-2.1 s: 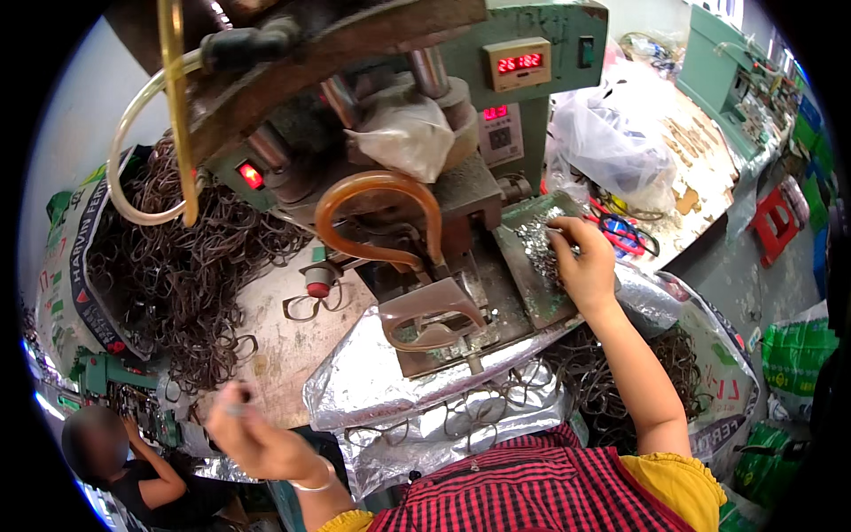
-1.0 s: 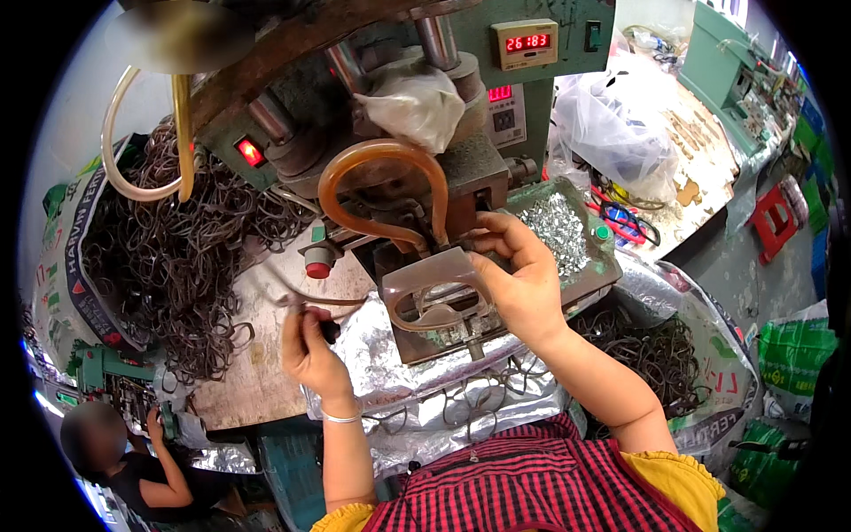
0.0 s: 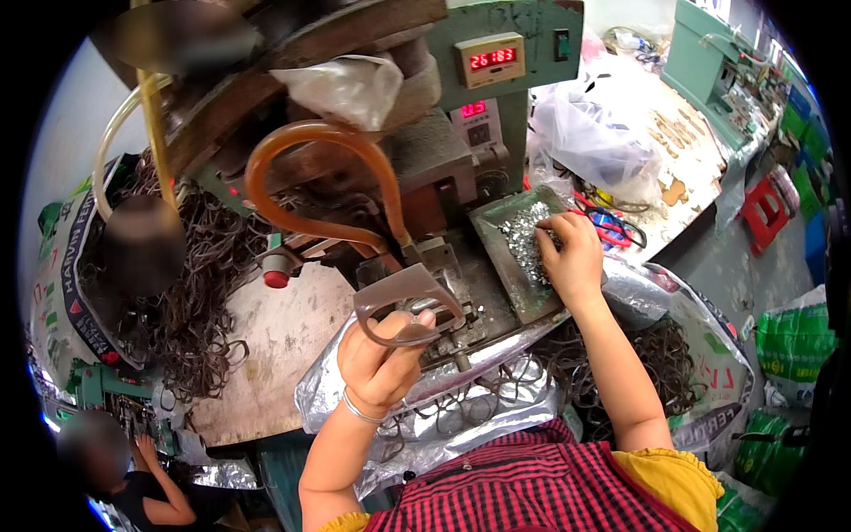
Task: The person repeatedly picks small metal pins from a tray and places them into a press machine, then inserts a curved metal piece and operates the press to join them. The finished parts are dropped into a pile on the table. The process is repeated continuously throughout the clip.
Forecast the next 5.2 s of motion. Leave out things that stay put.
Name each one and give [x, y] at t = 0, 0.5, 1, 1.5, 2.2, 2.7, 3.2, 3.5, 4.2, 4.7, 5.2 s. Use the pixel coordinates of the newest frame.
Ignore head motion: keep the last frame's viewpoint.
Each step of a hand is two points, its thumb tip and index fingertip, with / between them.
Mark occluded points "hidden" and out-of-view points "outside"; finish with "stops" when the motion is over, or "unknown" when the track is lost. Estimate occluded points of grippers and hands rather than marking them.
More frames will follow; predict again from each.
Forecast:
brown eyeglass frame: [408, 309] [428, 306] [428, 306] [428, 306] hidden hidden hidden hidden hidden hidden hidden
brown eyeglass frame: hidden [205, 366] [225, 357] [268, 316] [272, 312] [239, 263] [248, 305] [247, 292] [254, 276] [297, 360] [320, 304]
left hand: [407, 330]/[422, 322] [325, 366]/[316, 350] [218, 355]/[214, 361] [272, 323]/[268, 315] [302, 336]/[282, 311] [276, 290]/[250, 266] [276, 334]/[248, 309] [280, 305]/[245, 278] [285, 288]/[261, 262] [317, 374]/[301, 354] [340, 341]/[331, 320]
right hand: [540, 232]/[544, 226] [558, 239]/[560, 227] [554, 246]/[556, 238] [504, 266]/[497, 251] [435, 299]/[431, 244] [533, 249]/[538, 240] [468, 265]/[462, 250] [424, 285]/[432, 229] [423, 278]/[438, 230] [443, 271]/[433, 242] [399, 252]/[400, 224]

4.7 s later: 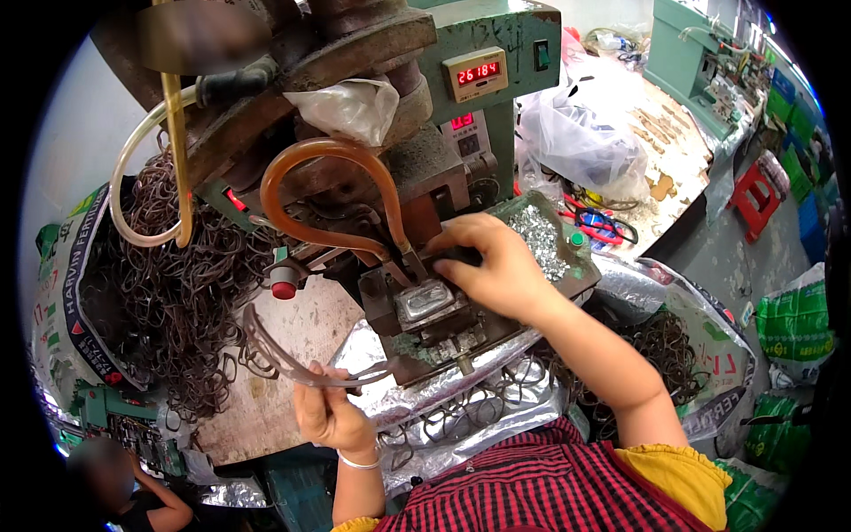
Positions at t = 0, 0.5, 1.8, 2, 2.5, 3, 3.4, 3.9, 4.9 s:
brown eyeglass frame: [308, 364] [329, 308] [475, 289] [475, 289] [475, 289] [475, 289] [475, 289] hidden hidden
brown eyeglass frame: hidden hidden [254, 345] [254, 345] [254, 345] [305, 331] [252, 292] [399, 300] [415, 315]
left hand: [328, 379]/[312, 359] [350, 344]/[342, 324] [319, 385]/[311, 375] [231, 388]/[231, 382] [249, 354]/[251, 339] [294, 342]/[293, 333] [282, 319]/[268, 298] [406, 331]/[423, 316] [260, 303]/[263, 285]
right hand: [446, 274]/[436, 247] [403, 259]/[402, 232] [540, 243]/[541, 239] [550, 230]/[550, 222] [574, 261]/[572, 254] [445, 278]/[444, 248] [437, 302]/[435, 250] [528, 244]/[535, 235] [520, 231]/[519, 228]

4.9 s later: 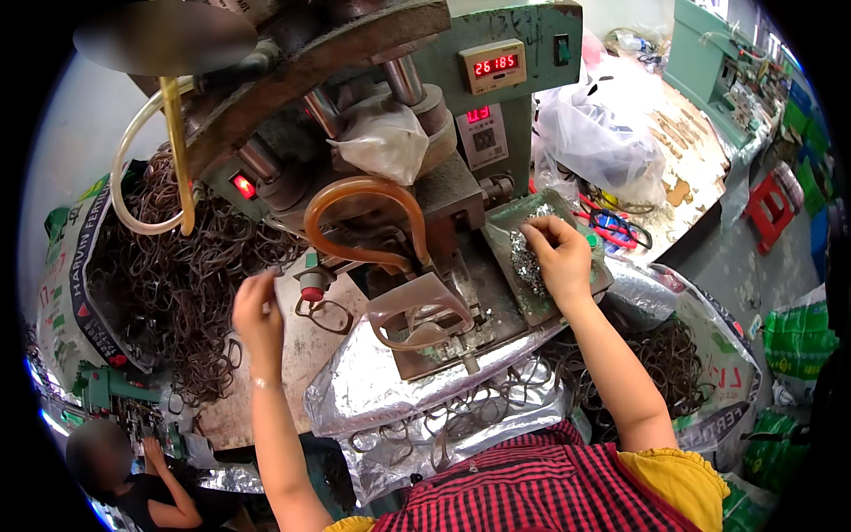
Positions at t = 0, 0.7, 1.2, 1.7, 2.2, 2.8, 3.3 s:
brown eyeglass frame: [323, 314] [304, 295] [248, 262] [412, 294] [422, 305] [469, 297] [469, 297]
brown eyeglass frame: hidden hidden hidden hidden hidden [238, 326] [316, 319]
left hand: [266, 295]/[270, 276] [299, 312]/[296, 298] [268, 303]/[242, 276] [412, 325]/[426, 322] [430, 337]/[436, 326] [228, 324]/[224, 328] [311, 333]/[308, 322]
right hand: [532, 231]/[531, 227] [502, 269]/[496, 255] [441, 284]/[445, 220] [537, 256]/[547, 245] [518, 261]/[515, 248] [547, 236]/[546, 227] [576, 287]/[572, 276]

